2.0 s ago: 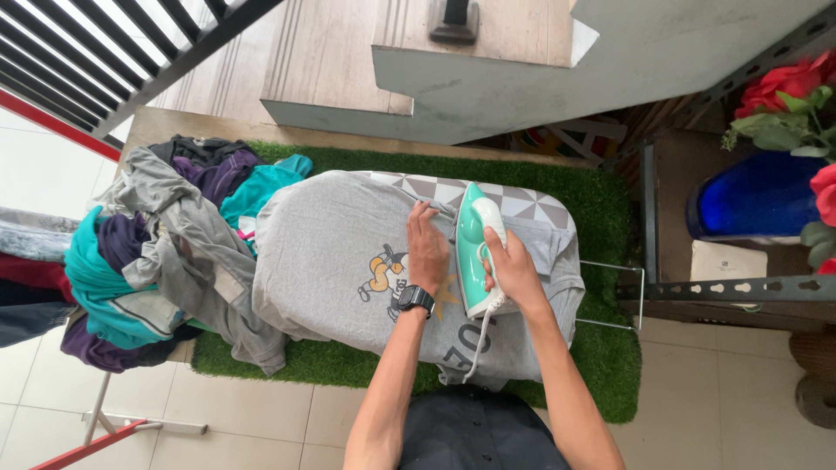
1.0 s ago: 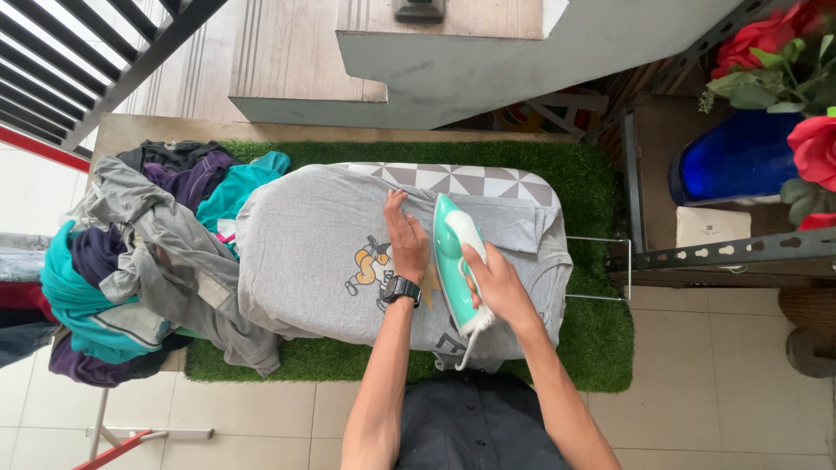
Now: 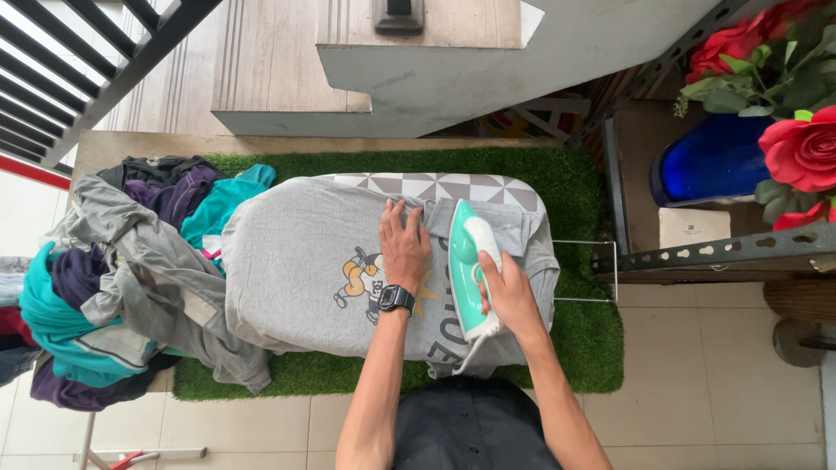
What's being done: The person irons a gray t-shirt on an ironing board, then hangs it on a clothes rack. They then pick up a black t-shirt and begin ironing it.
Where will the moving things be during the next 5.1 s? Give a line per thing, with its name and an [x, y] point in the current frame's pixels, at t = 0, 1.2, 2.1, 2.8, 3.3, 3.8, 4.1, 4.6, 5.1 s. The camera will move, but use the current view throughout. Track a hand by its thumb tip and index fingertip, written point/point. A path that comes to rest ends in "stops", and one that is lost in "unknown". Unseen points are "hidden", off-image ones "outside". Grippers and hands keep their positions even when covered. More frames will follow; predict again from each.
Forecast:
teal and white iron: [474, 269] [516, 276] [539, 268] [592, 295] [586, 284] stops
left hand: [420, 227]/[418, 210] [437, 230]/[418, 202] [440, 230]/[421, 203] [443, 231]/[424, 204] [433, 234]/[422, 212] [337, 287]/[329, 272] [348, 285]/[341, 270] [286, 325]/[263, 323] [273, 346]/[295, 326]
right hand: [481, 255]/[481, 272] [531, 263]/[523, 277] [562, 251]/[550, 268] [611, 286]/[604, 296] [605, 274]/[635, 273] [489, 251]/[503, 227] [509, 162]/[513, 162] [521, 281]/[539, 265] [511, 365]/[519, 351]

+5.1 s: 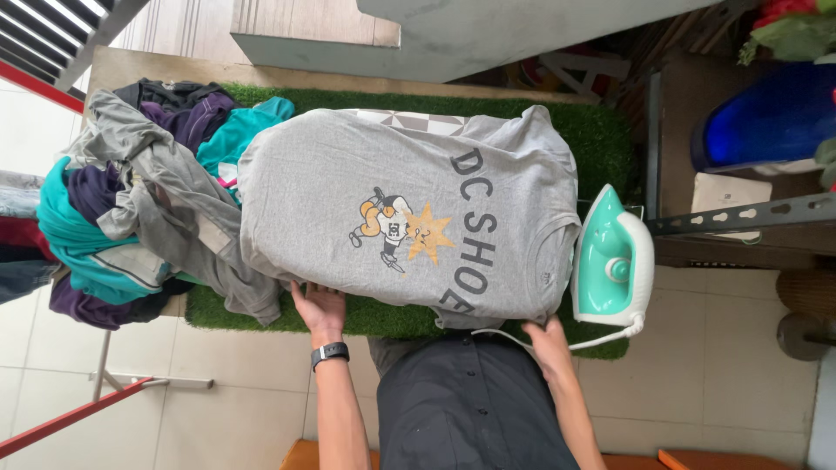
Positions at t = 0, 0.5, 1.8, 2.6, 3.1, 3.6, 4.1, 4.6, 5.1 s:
gray printed t-shirt: [408, 217] [410, 214] [405, 217] [411, 221] [411, 228] [414, 307] [415, 205] [414, 198] [417, 208]
teal and white iron: [611, 258] [608, 305] [621, 229] stops
left hand: [293, 282]/[315, 266] [308, 282]/[319, 265] [310, 287]/[317, 270] [295, 288]/[307, 272] [220, 280]/[212, 260] [67, 223]/[82, 196] [301, 175]/[263, 151] [267, 219]/[252, 218] [271, 265]/[279, 266]
right hand: [527, 322]/[536, 310] [599, 325]/[625, 333] [663, 248]/[681, 247] [520, 316]/[532, 304] [583, 327]/[595, 318] [810, 354]/outside [573, 174]/[595, 159] [601, 97]/[601, 100] [563, 136]/[559, 139]

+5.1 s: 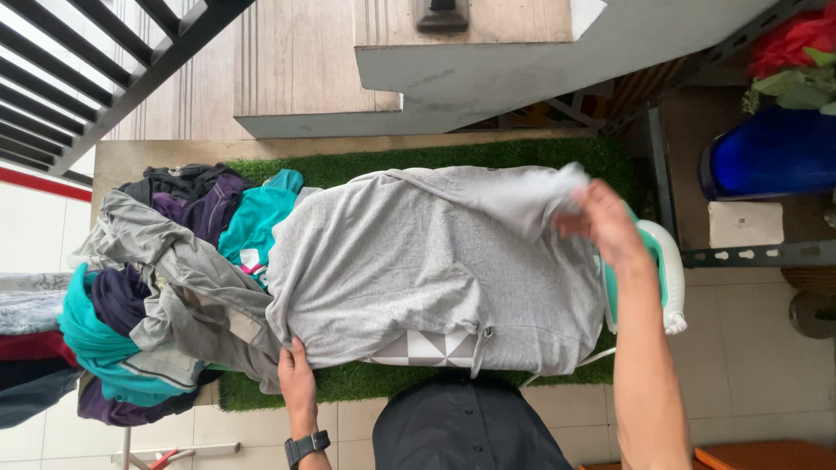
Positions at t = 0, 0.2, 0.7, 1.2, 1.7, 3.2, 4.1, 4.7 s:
gray printed t-shirt: [435, 268] [443, 265] [427, 265] [433, 265] [433, 280] [445, 277] [424, 250] [431, 263]
teal and white iron: [645, 278] [645, 278] [645, 278] [645, 278] [645, 278] [645, 278] [672, 414] [598, 389]
left hand: [293, 338]/[299, 336] [289, 341]/[296, 349] [291, 348]/[299, 343] [246, 365]/[253, 362] [264, 373]/[267, 372] [489, 352]/[494, 330] [594, 293]/[606, 278] [524, 272]/[527, 251]
right hand: [575, 191]/[569, 191] [601, 202]/[598, 194] [568, 359]/[570, 365] [643, 377]/[638, 386] [590, 391]/[580, 396] [661, 295]/[690, 293] [691, 432]/[685, 423] [609, 394]/[607, 396]

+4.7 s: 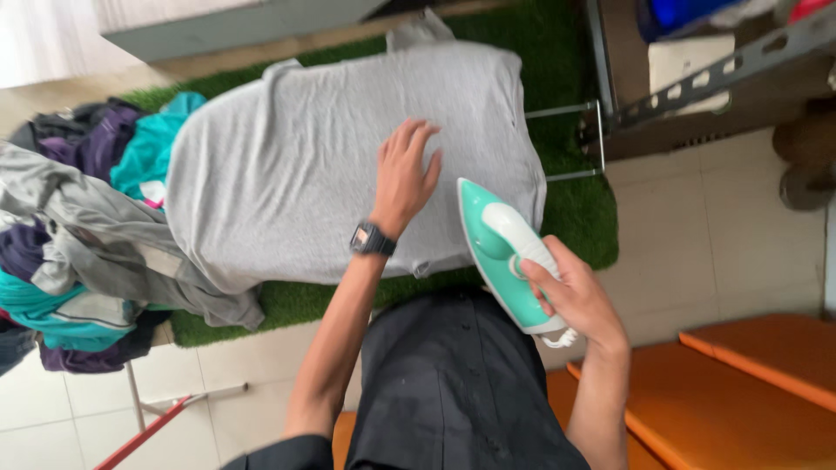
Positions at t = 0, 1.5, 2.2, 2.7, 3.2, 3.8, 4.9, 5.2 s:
teal and white iron: [509, 257] [509, 214] [510, 200] [511, 215] [506, 201] [496, 192] [496, 222] [441, 250]
left hand: [436, 155]/[434, 129] [419, 187]/[404, 149] [418, 187]/[404, 150] [418, 186]/[404, 150] [414, 190]/[402, 155] [412, 204]/[402, 169] [380, 239]/[359, 208] [378, 238]/[357, 207]
right hand: [522, 261]/[526, 266] [517, 203]/[522, 220] [520, 184]/[522, 194] [520, 198]/[525, 216] [514, 180]/[517, 192] [504, 168]/[509, 180] [502, 199]/[508, 210] [441, 231]/[448, 238]

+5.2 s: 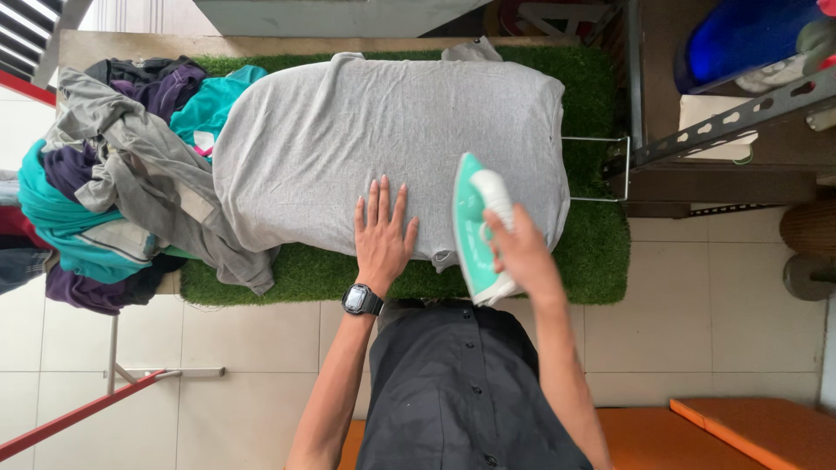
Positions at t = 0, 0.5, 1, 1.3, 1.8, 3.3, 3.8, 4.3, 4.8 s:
gray printed t-shirt: [389, 158] [389, 158] [389, 158] [389, 158] [389, 158] [381, 148] [382, 149] [391, 155] [422, 155]
teal and white iron: [483, 230] [489, 223] [446, 236] [462, 209] [397, 218] [327, 166] [268, 169] [313, 154] [300, 153]
left hand: [415, 218]/[402, 185] [413, 219]/[400, 185] [405, 214]/[391, 182] [363, 200]/[342, 171] [290, 196]/[267, 176] [219, 128]/[227, 133] [224, 126]/[223, 136] [241, 133]/[233, 140] [296, 74]/[299, 89]
right hand: [485, 212]/[488, 224] [493, 210]/[500, 225] [446, 223]/[457, 239] [465, 193]/[472, 207] [394, 206]/[403, 217] [333, 152]/[343, 171] [264, 166]/[278, 179] [315, 141]/[329, 160] [299, 146]/[311, 162]

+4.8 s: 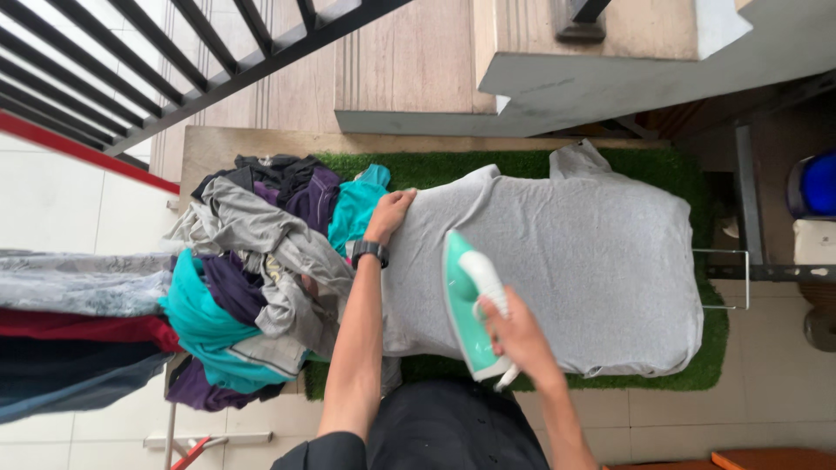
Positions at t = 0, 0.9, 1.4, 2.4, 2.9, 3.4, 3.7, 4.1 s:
gray printed t-shirt: [538, 272] [537, 274] [539, 276] [544, 290] stops
teal and white iron: [477, 304] [458, 286] [557, 268] [572, 357] [611, 385] [687, 387] [697, 394] [702, 393]
left hand: [413, 190]/[410, 199] [400, 192]/[395, 202] [400, 193]/[395, 201] [405, 280]/[395, 253] [531, 366]/[544, 357] outside outside [517, 356]/[479, 339]
right hand: [482, 301]/[483, 309] [457, 280]/[462, 290] [570, 255]/[566, 270] [587, 350]/[584, 364] [623, 378]/[617, 392] [701, 385]/[699, 397] [716, 391]/[708, 401] [717, 392]/[709, 404]

